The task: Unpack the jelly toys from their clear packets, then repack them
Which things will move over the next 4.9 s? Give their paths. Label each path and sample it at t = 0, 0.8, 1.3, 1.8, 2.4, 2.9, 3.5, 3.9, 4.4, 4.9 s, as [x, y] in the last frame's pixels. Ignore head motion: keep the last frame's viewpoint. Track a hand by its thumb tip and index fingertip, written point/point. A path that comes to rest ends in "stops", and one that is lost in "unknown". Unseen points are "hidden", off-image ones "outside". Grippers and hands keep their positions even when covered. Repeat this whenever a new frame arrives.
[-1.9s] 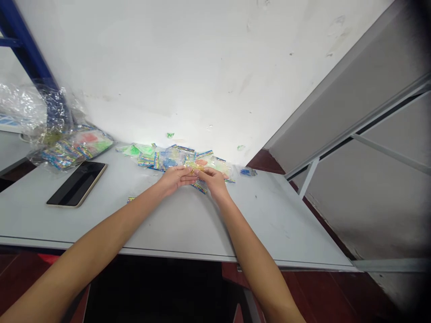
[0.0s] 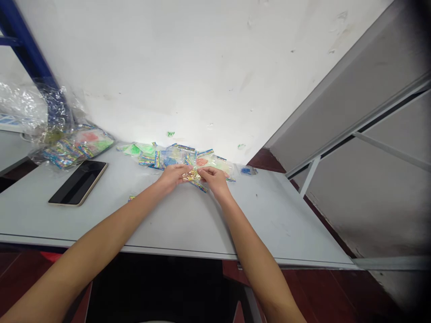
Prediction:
yellow jelly toy in clear inner wrapper: [193, 176] [186, 175] [171, 189] [168, 197] [177, 184] [188, 172] [180, 190] [180, 191] [185, 183] [184, 182]
clear packet with blue header (yellow toy's): [138, 197] [138, 197] [138, 197] [147, 189] [179, 188] [176, 188] [175, 192] [176, 195] [175, 188] [175, 184]
left hand: [195, 168]/[193, 169] [146, 166]/[147, 166] [150, 170]/[150, 170] [153, 175]/[153, 177] [185, 167]/[184, 170] [184, 167]/[186, 171] [187, 172]/[188, 168] [187, 175]/[189, 174] [188, 170]/[188, 177] [185, 173]/[185, 175]
right hand: [197, 169]/[198, 173] [192, 173]/[194, 175] [179, 186]/[177, 183] [177, 190]/[172, 189] [183, 180]/[180, 179] [193, 172]/[191, 171] [188, 182]/[183, 182] [186, 184]/[181, 186] [192, 178]/[187, 178] [190, 176]/[189, 178]

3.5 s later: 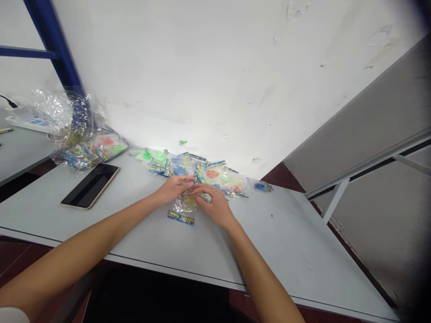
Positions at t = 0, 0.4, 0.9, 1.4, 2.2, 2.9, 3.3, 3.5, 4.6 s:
yellow jelly toy in clear inner wrapper: [189, 203] [188, 204] [194, 196] [193, 195] [192, 198] [191, 202] [196, 209] [195, 206] [204, 182]
clear packet with blue header (yellow toy's): [183, 205] [184, 209] [184, 202] [184, 197] [180, 200] [179, 203] [184, 197] [185, 196] [189, 191]
left hand: [197, 184]/[197, 180] [197, 187]/[199, 186] [198, 183]/[198, 189] [195, 185]/[194, 188] [196, 190]/[195, 192] [195, 190]/[192, 195] [196, 195]/[198, 186] [197, 206]/[206, 182] [191, 197]/[195, 172]
right hand: [197, 195]/[192, 195] [195, 197]/[189, 198] [202, 191]/[197, 191] [200, 190]/[198, 191] [199, 190]/[197, 192] [197, 196]/[194, 197] [199, 200]/[199, 201] [200, 197]/[201, 198] [213, 180]/[214, 181]

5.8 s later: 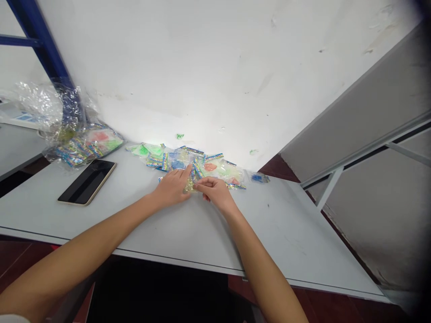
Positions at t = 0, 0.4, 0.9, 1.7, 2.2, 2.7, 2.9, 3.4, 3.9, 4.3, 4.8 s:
clear packet with blue header (yellow toy's): hidden hidden [185, 197] [186, 201] [190, 195] [190, 194] [192, 196] [196, 196] [191, 193] [190, 195] [189, 197]
left hand: [188, 191]/[193, 166] [191, 195]/[197, 170] [200, 185]/[197, 178] [192, 178]/[193, 181] [193, 171]/[193, 176] [189, 160]/[194, 174] [194, 166]/[195, 175] [196, 172]/[196, 174] [192, 167]/[194, 172] [194, 173]/[192, 176] [143, 176]/[143, 170]
right hand: [194, 184]/[198, 187] [191, 187]/[190, 190] [202, 181]/[198, 179] [198, 180]/[198, 176] [202, 177]/[200, 175] [204, 176]/[199, 176] [203, 177]/[199, 178] [205, 176]/[202, 176] [208, 175]/[206, 177] [208, 177]/[207, 175] [198, 178]/[197, 181]

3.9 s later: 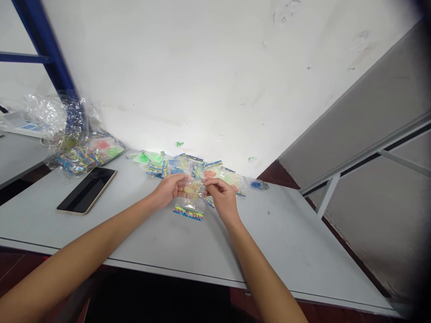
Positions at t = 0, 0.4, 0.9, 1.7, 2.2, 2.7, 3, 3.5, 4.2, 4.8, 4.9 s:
yellow jelly toy in clear inner wrapper: [193, 191] [193, 193] [192, 195] [186, 200] [188, 196] [187, 186] [188, 188] [187, 167] stops
clear packet with blue header (yellow toy's): [191, 201] [190, 203] [188, 205] [184, 209] [185, 206] [183, 193] [186, 196] [186, 169] stops
clear packet with blue header (red toy's): [211, 171] [211, 171] [211, 171] [211, 171] [211, 171] [211, 171] [211, 171] [211, 171] [222, 175] [188, 201] [186, 203]
red jelly toy: [209, 174] [209, 174] [209, 174] [209, 174] [209, 174] [209, 174] [209, 174] [209, 174] [224, 177] [189, 195] [188, 197]
left hand: [191, 175]/[193, 180] [193, 181]/[192, 184] [143, 184]/[143, 178] [116, 185]/[95, 170] [188, 181]/[186, 183] [184, 176]/[181, 180] [185, 179]/[182, 181] [163, 168]/[161, 162] [199, 191]/[198, 179] [199, 189]/[197, 190] [198, 193]/[196, 193]
right hand: [207, 183]/[205, 185] [207, 184]/[206, 183] [197, 186]/[196, 189] [190, 191]/[190, 193] [193, 188]/[193, 188] [197, 184]/[199, 182] [189, 194]/[194, 176] [201, 183]/[203, 174] [230, 179]/[226, 175] [199, 186]/[198, 179] [197, 189]/[194, 182]

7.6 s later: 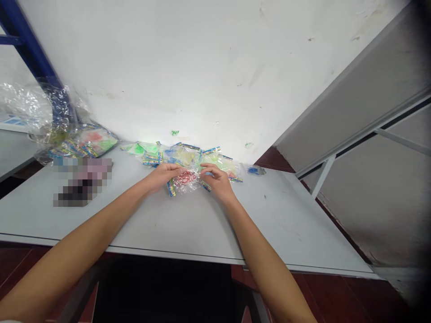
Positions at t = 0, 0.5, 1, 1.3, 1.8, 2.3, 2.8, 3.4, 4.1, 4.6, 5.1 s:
clear packet with blue header (red toy's): [181, 182] [181, 186] [158, 204] [157, 196] stops
red jelly toy: [186, 179] [188, 180] [202, 174] [198, 181] [189, 180] [185, 178] [189, 184] [183, 184] [192, 187] [239, 196] [245, 202]
clear plain inner wrapper: [188, 179] [190, 180] [200, 175] [196, 182] [187, 186] [189, 181] [192, 189] [186, 193] [179, 180] [197, 204] [189, 207]
left hand: [189, 169]/[189, 173] [185, 174]/[182, 181] [170, 187]/[166, 181] [199, 182]/[194, 176] [193, 173]/[195, 175] [188, 169]/[190, 172] [193, 170]/[195, 181] [189, 169]/[190, 179] [181, 166]/[181, 173] [201, 188]/[199, 192] [190, 195]/[192, 187]
right hand: [203, 176]/[201, 175] [200, 178]/[199, 179] [209, 170]/[209, 175] [200, 174]/[201, 178] [198, 174]/[202, 181] [201, 172]/[203, 165] [195, 177]/[192, 174] [190, 182]/[185, 182] [197, 181]/[193, 179] [242, 192]/[240, 194] [249, 198]/[249, 198]

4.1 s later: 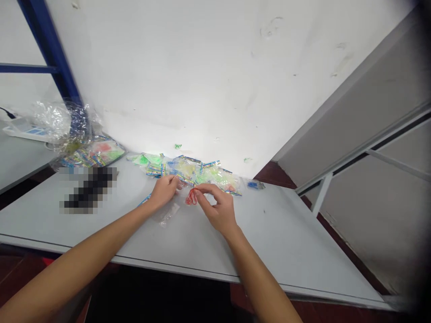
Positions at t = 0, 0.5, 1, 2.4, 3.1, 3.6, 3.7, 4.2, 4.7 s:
red jelly toy: [192, 197] [237, 209] [244, 216] stops
clear plain inner wrapper: [179, 191] [196, 216] [188, 218] stops
clear packet with pale green jelly toy: [211, 173] [211, 173] [211, 173] [212, 177] [191, 199] [190, 197] [190, 197] [195, 187] [190, 187]
left hand: [182, 177]/[182, 184] [200, 199]/[198, 203] [189, 206]/[192, 198] [205, 207]/[202, 196] [196, 182]/[197, 184] [200, 193]/[200, 191] [200, 194]/[200, 191] [196, 184]/[193, 184] [193, 177]/[190, 180]
right hand: [197, 192]/[193, 190] [239, 204]/[238, 206] [247, 211]/[247, 212] [223, 180]/[220, 173] [199, 187]/[201, 175] [201, 185]/[197, 185] [202, 184]/[199, 186] [212, 181]/[209, 182] [204, 184]/[200, 184]

